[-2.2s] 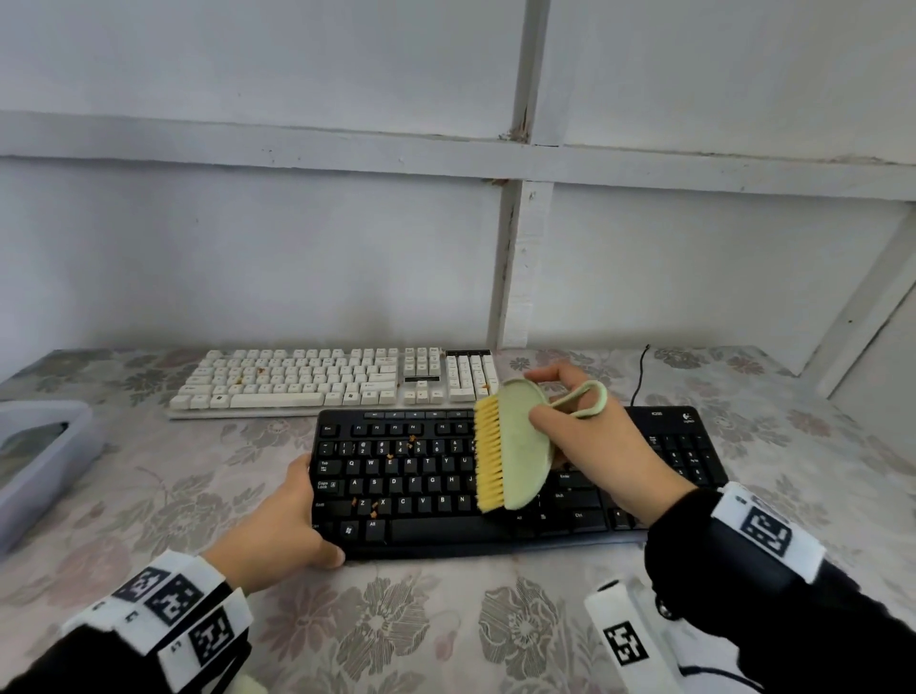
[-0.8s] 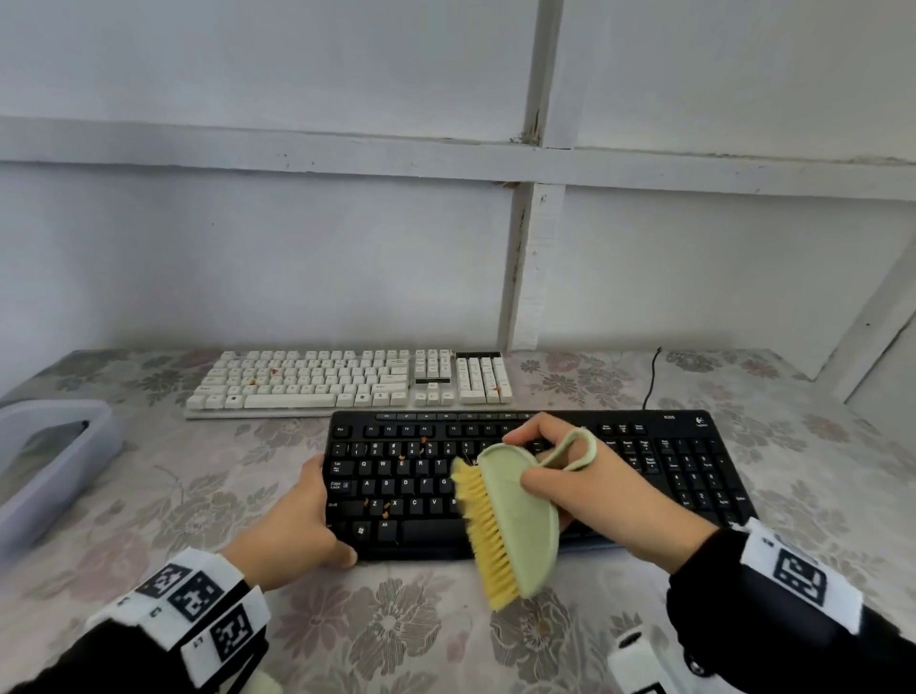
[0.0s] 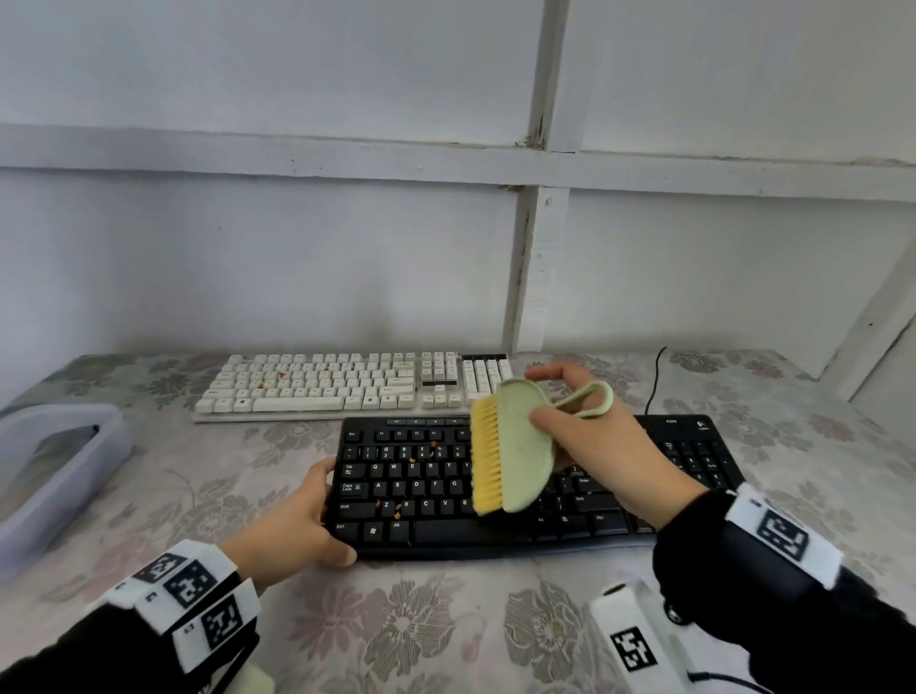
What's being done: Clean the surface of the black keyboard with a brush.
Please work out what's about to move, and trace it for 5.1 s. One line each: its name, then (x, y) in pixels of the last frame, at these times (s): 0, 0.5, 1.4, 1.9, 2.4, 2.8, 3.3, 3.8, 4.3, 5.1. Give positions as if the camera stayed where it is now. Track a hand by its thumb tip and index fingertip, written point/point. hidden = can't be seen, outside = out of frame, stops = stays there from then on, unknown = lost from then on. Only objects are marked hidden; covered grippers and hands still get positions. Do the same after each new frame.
pale green hand brush with yellow bristles: (517, 445) (504, 499) (491, 487) (469, 455) (465, 478) (456, 464) (453, 454) (450, 456) (443, 475) (431, 461)
left hand: (351, 565)/(356, 460) (351, 557)/(351, 452) (353, 555)/(352, 462) stops
right hand: (530, 413)/(519, 381) (513, 462)/(493, 435) (505, 460)/(487, 428) (475, 423)/(464, 396) (470, 442)/(457, 420) (468, 434)/(454, 405) (468, 421)/(456, 397) (466, 423)/(456, 400) (455, 441)/(444, 416) (448, 424)/(436, 399)

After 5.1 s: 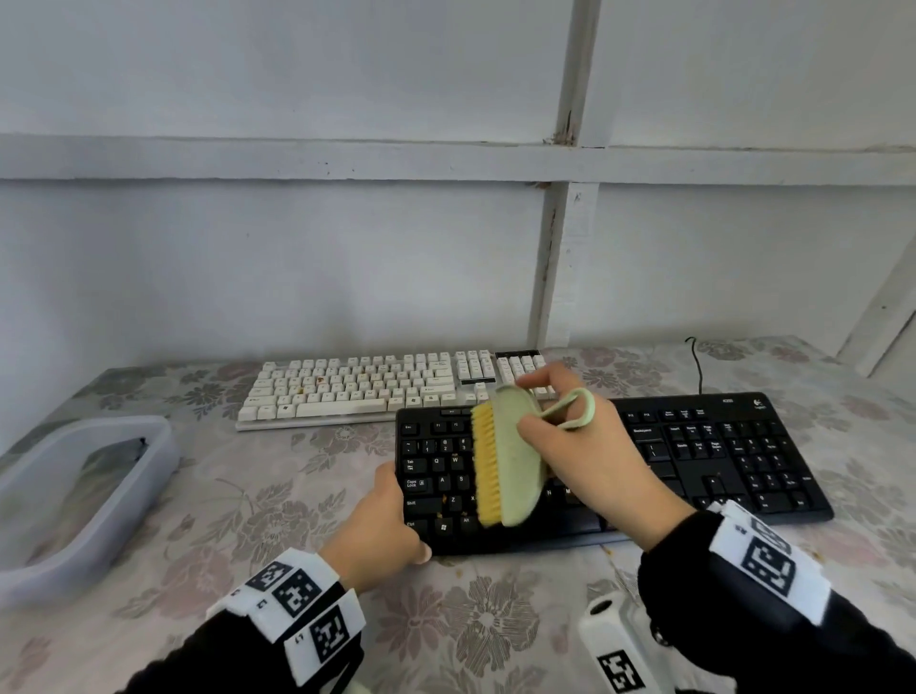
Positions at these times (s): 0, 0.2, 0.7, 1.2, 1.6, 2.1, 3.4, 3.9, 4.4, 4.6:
pale green hand brush with yellow bristles: (511, 454) (501, 485) (497, 505) (490, 501) (482, 492) (486, 506) (477, 497) (463, 502) (459, 484) (449, 464)
right hand: (524, 417)/(511, 393) (509, 454)/(493, 428) (504, 467)/(487, 444) (495, 464)/(476, 442) (488, 457)/(472, 434) (489, 463)/(469, 442) (482, 458)/(466, 434) (461, 457)/(448, 435) (467, 439)/(450, 413) (456, 434)/(440, 402)

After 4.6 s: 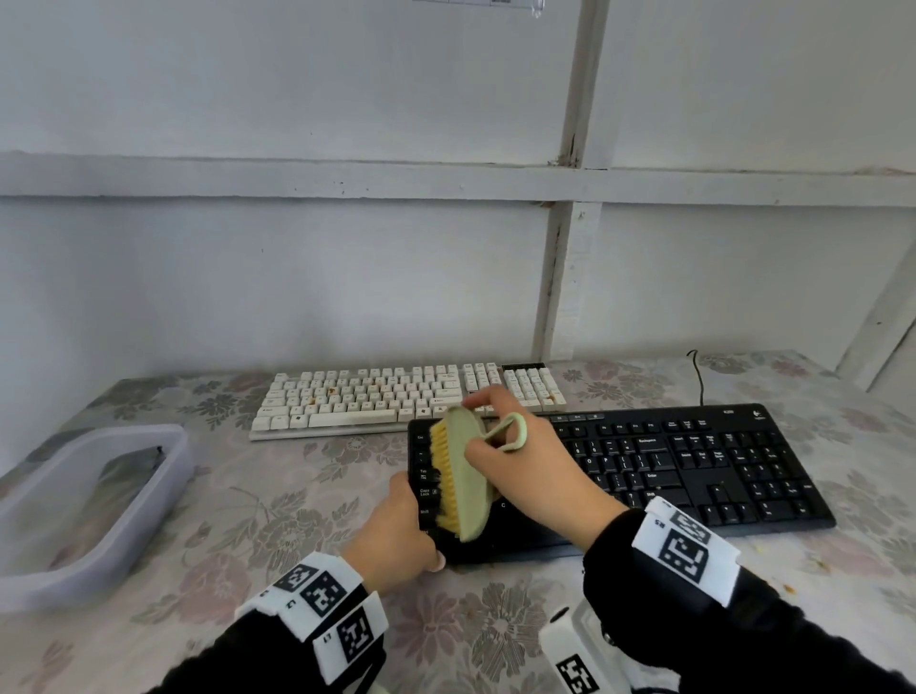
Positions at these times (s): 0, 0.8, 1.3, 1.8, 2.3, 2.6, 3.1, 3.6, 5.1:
pale green hand brush with yellow bristles: (465, 471) (510, 416) (463, 402) (460, 402) (506, 411) (550, 396) (591, 404) (643, 381) (492, 417)
right hand: (472, 441)/(456, 411) (508, 415)/(520, 421) (461, 364)/(477, 385) (468, 372)/(477, 390) (520, 381)/(525, 397) (566, 366)/(572, 381) (602, 374)/(609, 391) (650, 354)/(661, 371) (489, 394)/(489, 397)

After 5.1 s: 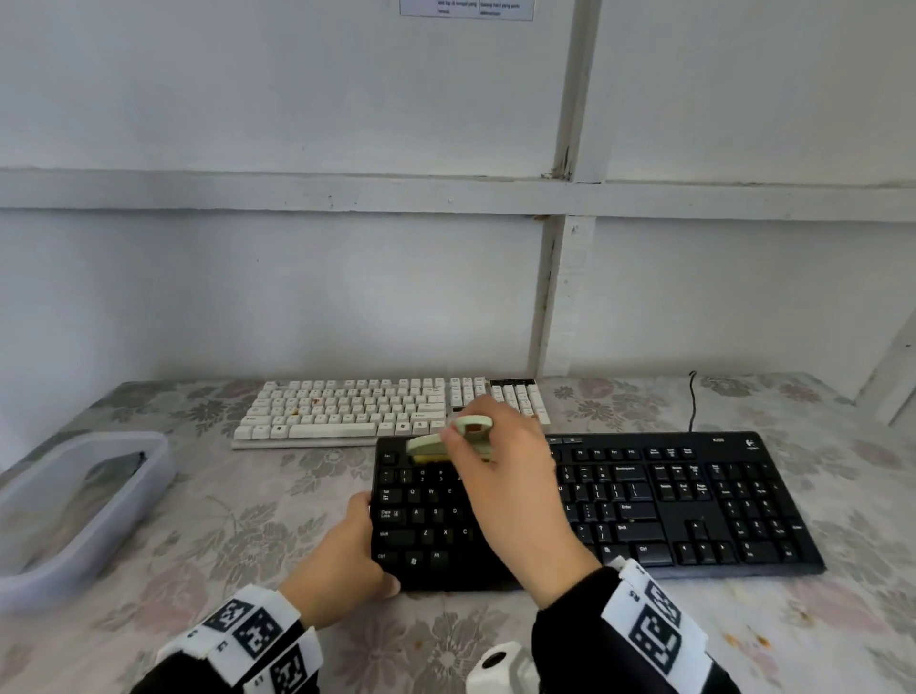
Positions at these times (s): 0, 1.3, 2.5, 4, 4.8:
pale green hand brush with yellow bristles: (442, 445) (589, 457) (780, 441) (511, 471) (591, 473)
right hand: (439, 421)/(442, 423) (599, 450)/(607, 457) (795, 418)/(800, 430) (519, 445)/(529, 458) (595, 458)/(601, 467)

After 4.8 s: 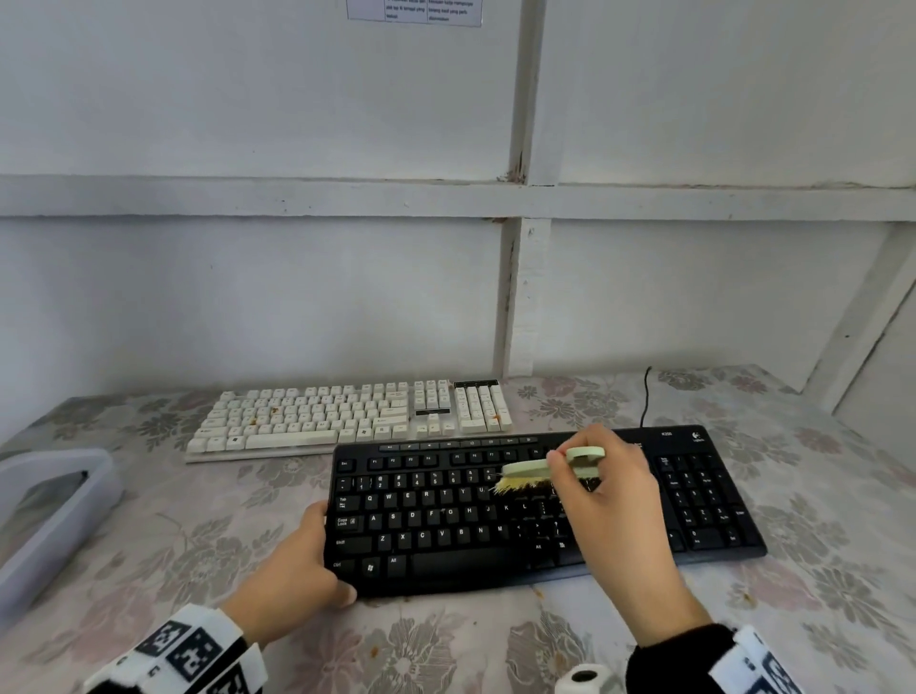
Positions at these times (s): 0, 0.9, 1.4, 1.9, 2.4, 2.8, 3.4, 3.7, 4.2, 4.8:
pale green hand brush with yellow bristles: (540, 471) (654, 464) (724, 461) (715, 437) (345, 506) (396, 491) (422, 501) (445, 493) (486, 501) (565, 493)
right hand: (544, 456)/(549, 464) (680, 444)/(685, 458) (753, 437)/(757, 454) (724, 418)/(732, 433) (340, 491)/(345, 488) (395, 484)/(394, 489) (424, 489)/(425, 496) (448, 484)/(456, 484) (493, 495)/(495, 505) (569, 490)/(577, 495)

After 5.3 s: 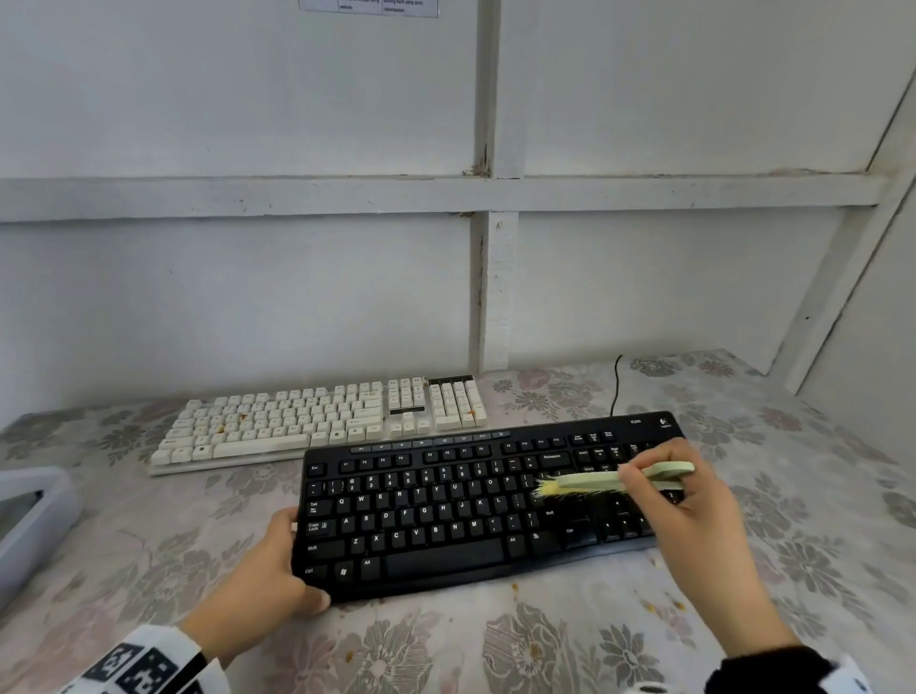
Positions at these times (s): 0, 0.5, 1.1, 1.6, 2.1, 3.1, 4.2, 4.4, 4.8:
pale green hand brush with yellow bristles: (603, 481) (695, 467) (711, 464) (676, 441) (316, 544) (462, 516) (560, 501) (520, 509) (593, 503)
left hand: (322, 606)/(320, 516) (320, 611)/(319, 516) (319, 613)/(316, 516) (321, 610)/(313, 516) (331, 586)/(317, 513) (321, 608)/(316, 514) stops
right hand: (621, 466)/(628, 478) (710, 450)/(721, 454) (736, 454)/(743, 461) (686, 421)/(693, 428) (314, 526)/(317, 522) (468, 507)/(475, 509) (570, 487)/(576, 501) (533, 509)/(542, 513) (610, 498)/(618, 507)

